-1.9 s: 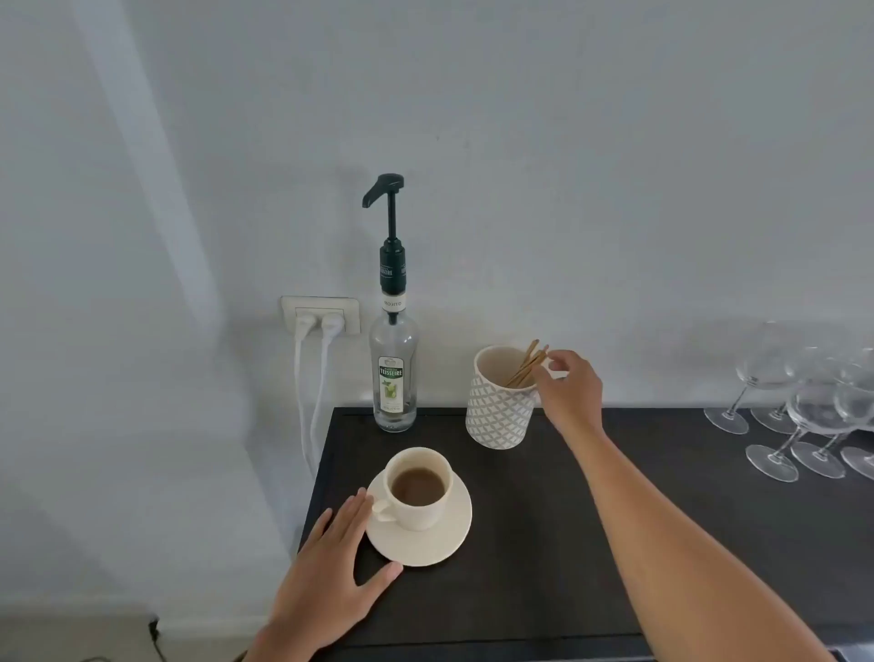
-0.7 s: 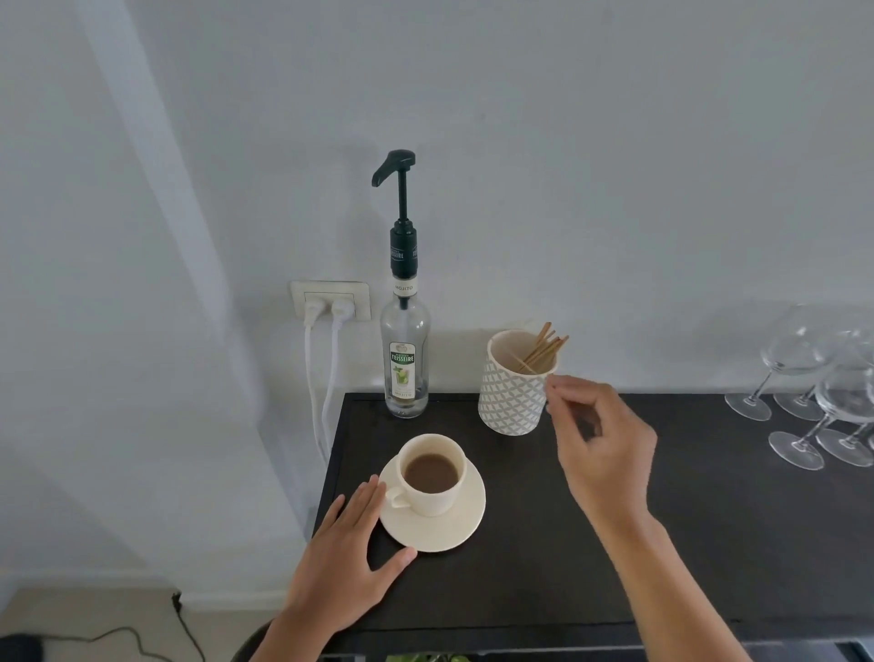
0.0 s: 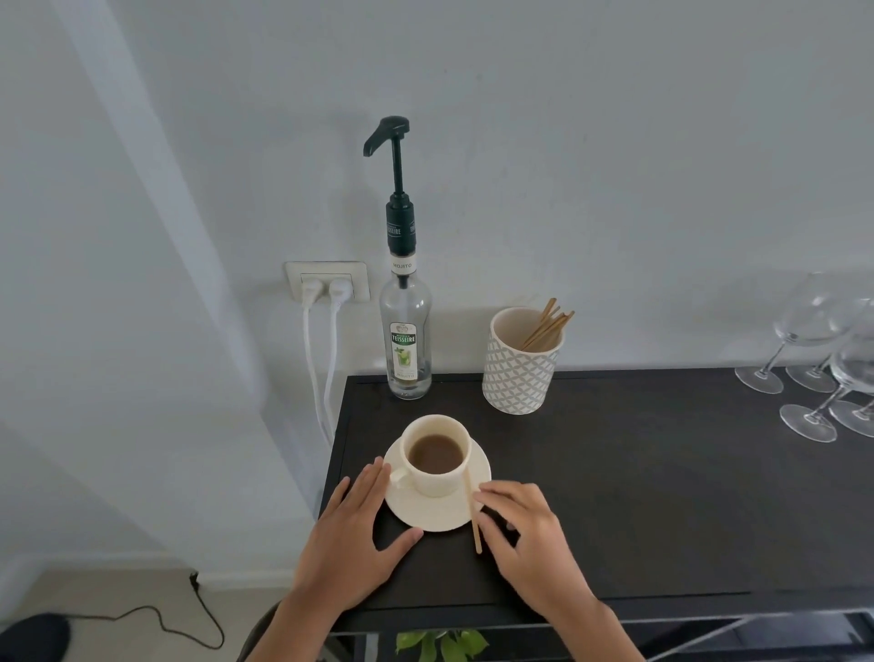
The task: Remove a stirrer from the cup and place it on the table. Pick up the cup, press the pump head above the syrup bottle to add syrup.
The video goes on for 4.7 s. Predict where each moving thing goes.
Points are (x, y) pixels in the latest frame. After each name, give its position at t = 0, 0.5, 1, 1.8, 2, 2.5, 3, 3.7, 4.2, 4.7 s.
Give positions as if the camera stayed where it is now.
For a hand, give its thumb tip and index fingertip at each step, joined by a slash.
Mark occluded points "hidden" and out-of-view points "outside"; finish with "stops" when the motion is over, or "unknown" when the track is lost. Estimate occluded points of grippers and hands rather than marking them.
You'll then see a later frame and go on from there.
wooden stirrer: (472, 510) (476, 485) (484, 486) stops
cream coffee cup: (436, 457) (436, 457) (436, 457) (437, 455) (437, 454) (423, 391) (365, 228) (371, 209) (368, 197) (364, 199)
left hand: (423, 527)/(388, 447) (422, 522)/(387, 447) (422, 525)/(386, 452) (403, 475)/(406, 461) (401, 472)/(406, 457) (385, 404)/(394, 396) (310, 221)/(322, 227) (315, 206)/(328, 215) (311, 193)/(321, 200) (310, 199)/(320, 206)
right hand: (480, 517)/(470, 496) (477, 504)/(471, 491) (483, 489)/(481, 464) (461, 472)/(465, 424) (456, 472)/(464, 421) (435, 410)/(434, 365) (431, 161)/(385, 99) (442, 181)/(390, 112) (441, 187)/(387, 120) (437, 188)/(376, 141)

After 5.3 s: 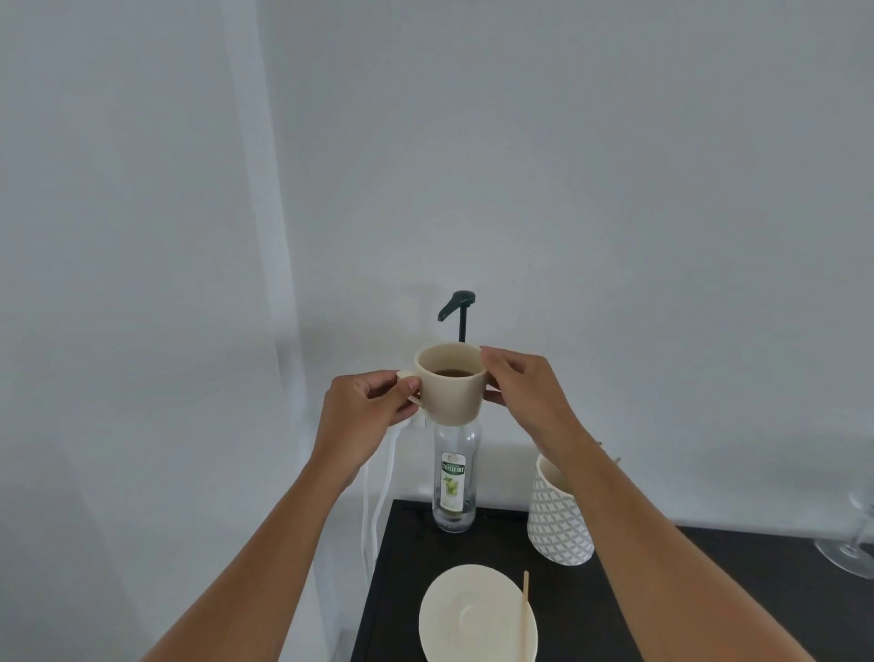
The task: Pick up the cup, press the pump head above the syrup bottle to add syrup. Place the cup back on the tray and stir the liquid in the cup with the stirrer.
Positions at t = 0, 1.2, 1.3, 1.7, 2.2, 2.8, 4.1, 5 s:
wooden stirrer: (523, 631) (523, 631) (523, 631) (523, 590) (495, 583) (482, 571) (530, 599) (551, 610)
cream coffee cup: (451, 384) (477, 603) stops
left hand: (410, 380)/(418, 381) (436, 619)/(439, 595) (430, 619)/(435, 595) (429, 619)/(435, 595) (430, 618)/(435, 596) (429, 619)/(436, 598) (430, 619)/(437, 596) (427, 616)/(429, 593)
right hand: (485, 355)/(462, 367) outside/(511, 631) outside (558, 620)/(551, 598) (541, 584)/(531, 579) (528, 573)/(520, 570) (605, 608)/(600, 603) (622, 624)/(615, 612)

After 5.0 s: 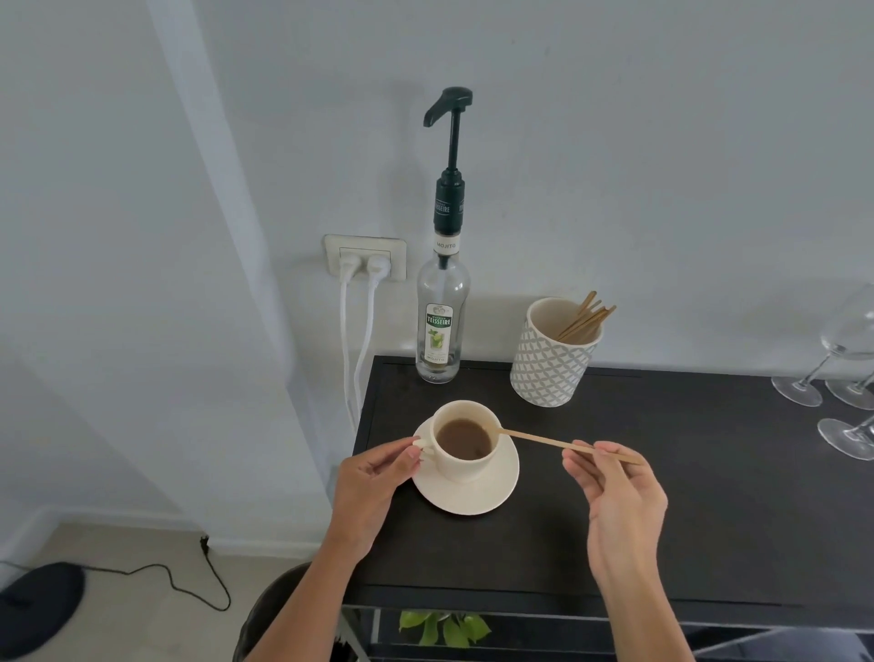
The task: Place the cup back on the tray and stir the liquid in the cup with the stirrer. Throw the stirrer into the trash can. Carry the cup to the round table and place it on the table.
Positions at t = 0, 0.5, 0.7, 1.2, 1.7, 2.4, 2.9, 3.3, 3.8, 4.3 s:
wooden stirrer: (568, 446) (407, 463) (294, 485) hidden hidden hidden hidden hidden hidden hidden
cream coffee cup: (463, 441) (464, 436) (464, 436) (464, 436) (464, 436) (447, 447) outside hidden hidden hidden
cream saucer: (464, 465) (464, 465) (464, 465) (464, 465) (464, 465) (448, 476) outside hidden hidden hidden
left hand: (416, 454)/(417, 435) (289, 491)/(306, 496) (209, 522)/(226, 531) (265, 512)/(277, 524) (419, 406)/(409, 420) (428, 438)/(416, 454) outside unknown
right hand: (605, 452)/(600, 443) (427, 448)/(424, 445) (310, 471)/(302, 469) (335, 481)/(324, 474) (522, 444)/(517, 437) (476, 430)/(468, 449) outside/(194, 649) unknown

